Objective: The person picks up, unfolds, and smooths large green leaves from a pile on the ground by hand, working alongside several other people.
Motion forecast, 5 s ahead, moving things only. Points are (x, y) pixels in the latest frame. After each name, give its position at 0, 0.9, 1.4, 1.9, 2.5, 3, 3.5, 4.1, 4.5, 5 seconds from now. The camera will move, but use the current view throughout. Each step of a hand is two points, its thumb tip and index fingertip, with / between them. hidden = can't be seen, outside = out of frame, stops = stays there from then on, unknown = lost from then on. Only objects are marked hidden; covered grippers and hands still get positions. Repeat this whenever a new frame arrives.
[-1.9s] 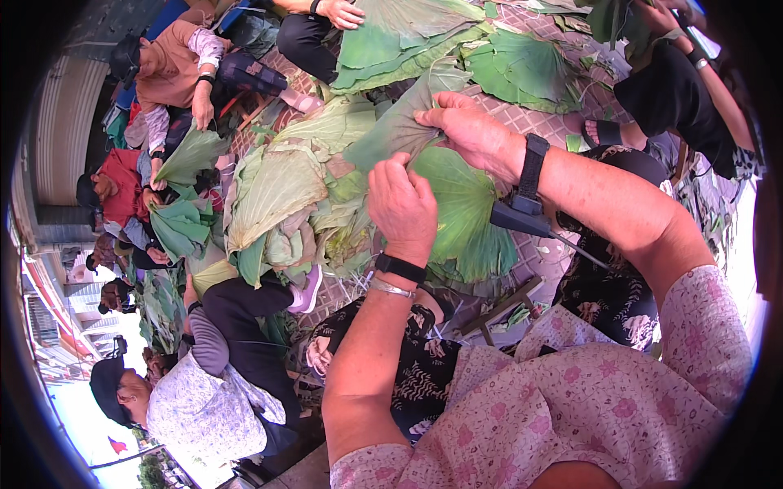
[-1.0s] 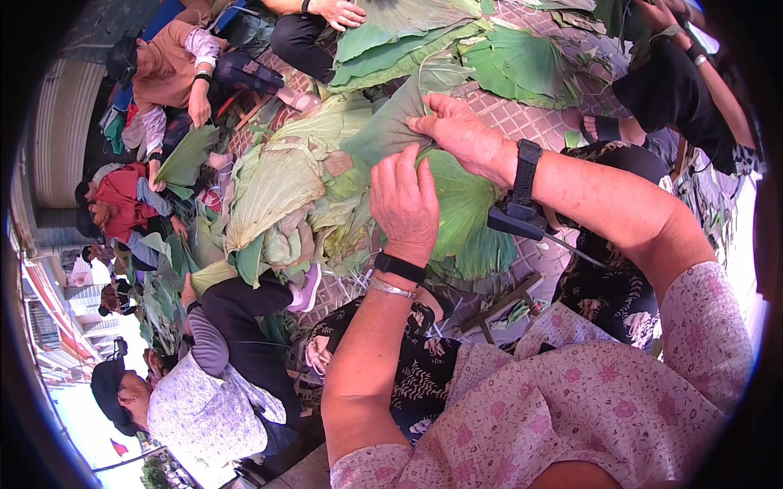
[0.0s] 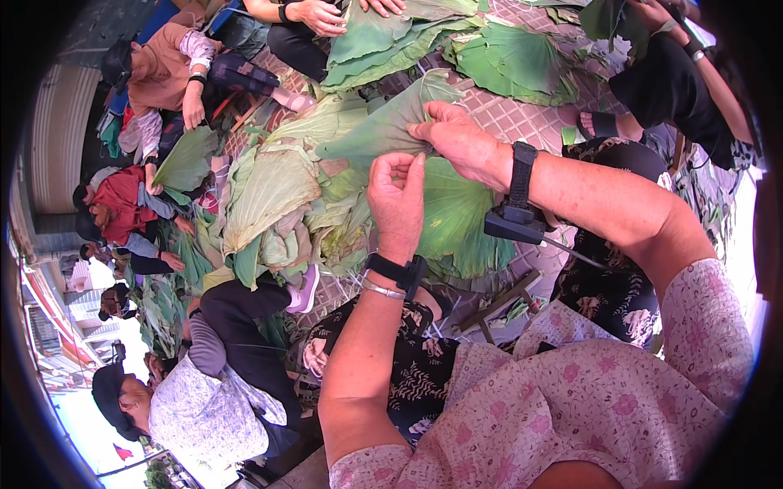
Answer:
green lotus leaf with pale underside: (391, 125) (390, 127) (386, 125) (386, 128) (399, 138) (397, 137) (397, 151) (395, 144) (414, 100) (427, 155)
left hand: (419, 159)/(412, 163) (417, 164)/(404, 158) (409, 164)/(397, 173) (396, 166)/(361, 150) (388, 173)/(379, 159) (374, 180)/(379, 172) (373, 184)/(378, 183) (374, 185)/(380, 187) (384, 166)/(392, 161) (381, 184)/(389, 180)
right hand: (408, 128)/(406, 123) (409, 126)/(406, 122) (410, 116)/(403, 110) (396, 115)/(399, 112) (390, 121)/(399, 115) (408, 91)/(405, 94) (421, 84)/(416, 86) (428, 70)/(422, 71) (415, 162)/(416, 143) (408, 230)/(393, 196)

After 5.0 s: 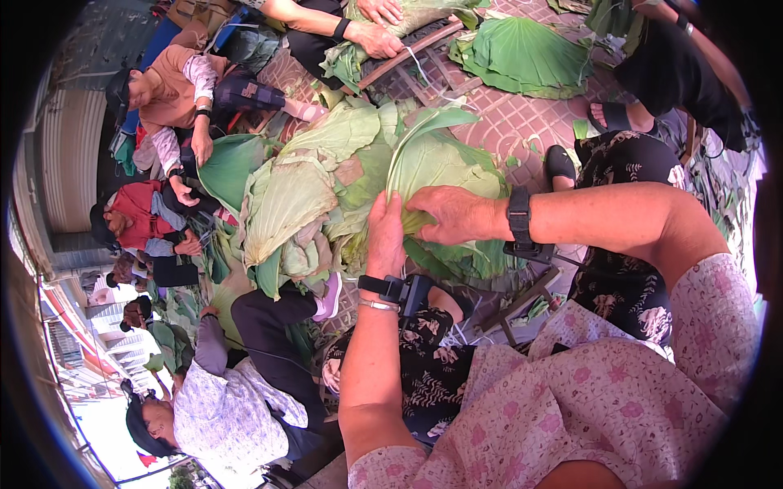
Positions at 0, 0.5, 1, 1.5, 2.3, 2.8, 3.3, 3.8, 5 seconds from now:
green lotus leaf with pale underside: (438, 161) (442, 220) (400, 198) (261, 209) (267, 216) (267, 216) (267, 216) (267, 216) hidden
green lotus leaf with yellowish patches: (471, 253) (471, 253) (471, 253) (471, 253) (471, 253) (471, 253) (471, 253) (446, 199) (424, 224)
left hand: (397, 191)/(404, 186) (415, 211)/(419, 199) (347, 180)/(357, 179) (263, 254)/(248, 259) (280, 260)/(275, 264) (370, 198)/(374, 188) (393, 192)/(396, 185) (394, 206)/(398, 200) (402, 179)/(417, 190)
right hand: (425, 235)/(408, 202) (453, 163)/(442, 159) (436, 147)/(406, 126) (456, 198)/(427, 184) (458, 220)/(453, 215) (466, 220)/(461, 212) (543, 195)/(540, 188) (501, 197)/(509, 184) (442, 159)/(431, 147)

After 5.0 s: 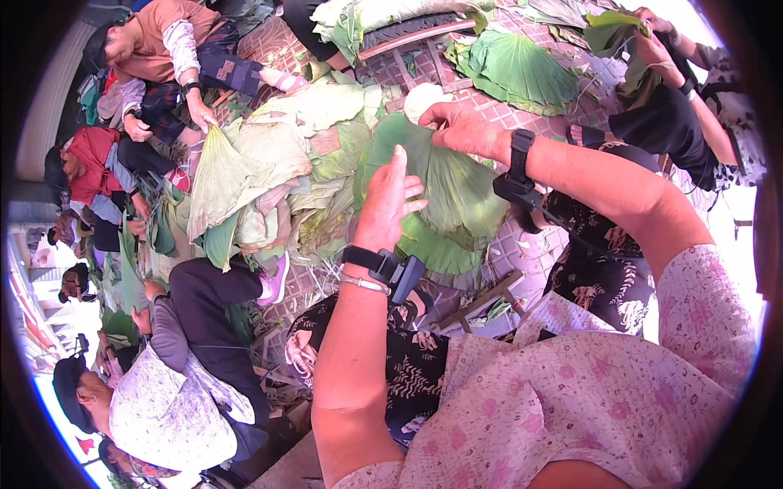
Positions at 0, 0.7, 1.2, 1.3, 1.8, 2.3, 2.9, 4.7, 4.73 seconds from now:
green lotus leaf with yellowish patches: (448, 181) (466, 186) (459, 173) (456, 175) (453, 165) (432, 171) (452, 196) (426, 174) (426, 175)
left hand: (400, 148)/(404, 166) (407, 161)/(420, 156) (410, 176)/(415, 172) (400, 184)/(406, 182) (394, 180)/(400, 179) (395, 171)/(409, 164) (412, 164)/(393, 160) (337, 163)/(339, 155) (337, 164)/(338, 154)
right hand: (435, 141)/(425, 127) (421, 176)/(421, 152) (451, 156)/(441, 145) (462, 126)/(452, 118) (451, 108)/(437, 95) (423, 191)/(403, 161) (426, 162)/(397, 140) (446, 66)/(449, 79) (446, 67)/(448, 79)

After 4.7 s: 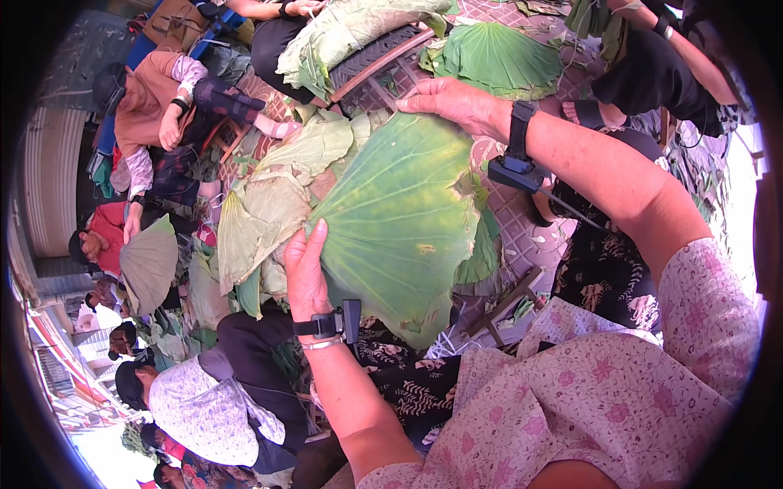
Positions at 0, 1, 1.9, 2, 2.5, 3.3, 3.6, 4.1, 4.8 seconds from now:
green lotus leaf with yellowish patches: (398, 220) (390, 224) (424, 215) (429, 215) (413, 169) (398, 128) (407, 175) (419, 169) (420, 168)
left hand: (322, 224)/(324, 212) (312, 223)/(318, 215) (381, 198)/(380, 184) (382, 197)/(381, 184) (329, 213)/(331, 207) (368, 214)/(366, 210) (353, 213)/(346, 198) (365, 211)/(361, 199) (356, 207)/(356, 204)
right hand: (398, 104)/(406, 113) (394, 110)/(409, 118) (402, 193)/(388, 179) (399, 189)/(387, 177) (401, 105)/(391, 100) (410, 88)/(395, 82) (428, 96)/(417, 88) (433, 80)/(416, 74) (427, 105)/(415, 100)

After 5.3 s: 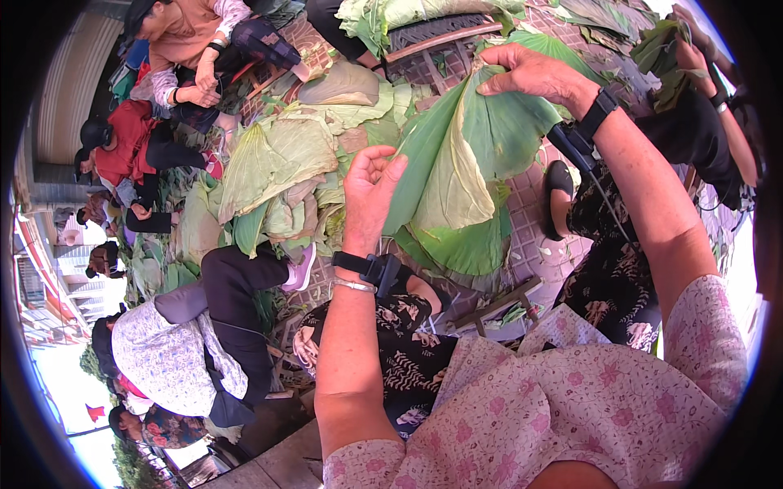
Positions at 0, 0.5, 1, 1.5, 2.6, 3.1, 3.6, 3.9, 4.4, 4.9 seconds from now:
green lotus leaf with yellowish patches: (465, 149) (461, 160) (461, 166) (473, 148) (467, 126) (459, 123) (454, 124) (453, 126) (457, 127) (460, 130)
left hand: (396, 158)/(395, 156) (381, 154)/(389, 160) (406, 161)/(407, 165) (406, 168)/(404, 177) (366, 159)/(365, 153) (357, 165)/(354, 166) (345, 168)/(346, 166) (342, 159)/(351, 163) (346, 160)/(354, 160) (355, 161)/(356, 154)
right hand: (482, 92)/(474, 87) (477, 102)/(463, 95) (471, 116)/(463, 111) (480, 91)/(466, 84) (499, 54)/(488, 43) (501, 52)/(491, 42) (498, 57)/(491, 40) (497, 59)/(487, 46) (497, 61)/(486, 47) (495, 66)/(482, 51)

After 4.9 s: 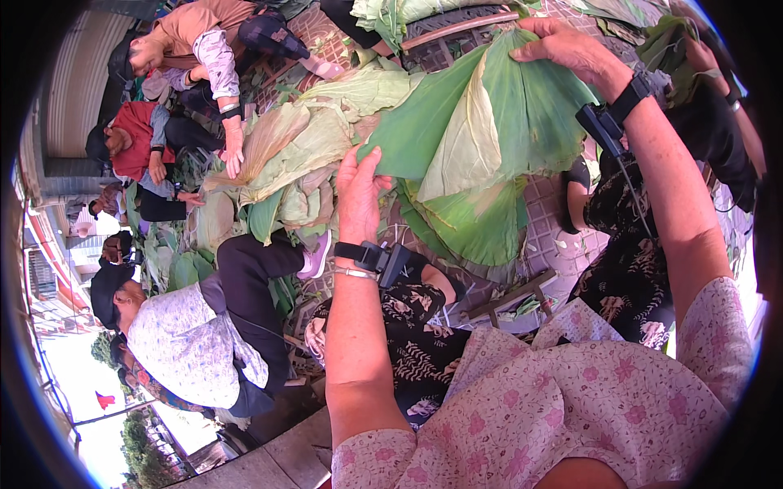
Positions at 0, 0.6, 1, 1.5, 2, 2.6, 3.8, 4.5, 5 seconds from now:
green lotus leaf with yellowish patches: (480, 119) (482, 123) (483, 121) (483, 124) (483, 129) (479, 130) (494, 164) (498, 152) (491, 143)
left hand: (373, 148)/(374, 141) (365, 148)/(375, 149) (372, 153)/(375, 150) (373, 155)/(371, 150) (374, 158)/(377, 155) (371, 158)/(368, 155) (433, 156)/(430, 160) (403, 165)/(403, 160) (390, 157)/(391, 172)
right hand: (514, 55)/(502, 40) (514, 58)/(503, 46) (515, 60)/(502, 45) (514, 62)/(502, 50) (512, 68)/(504, 62) (510, 75)/(494, 65) (487, 124)/(486, 117) (490, 77)/(486, 80) (500, 61)/(484, 62)

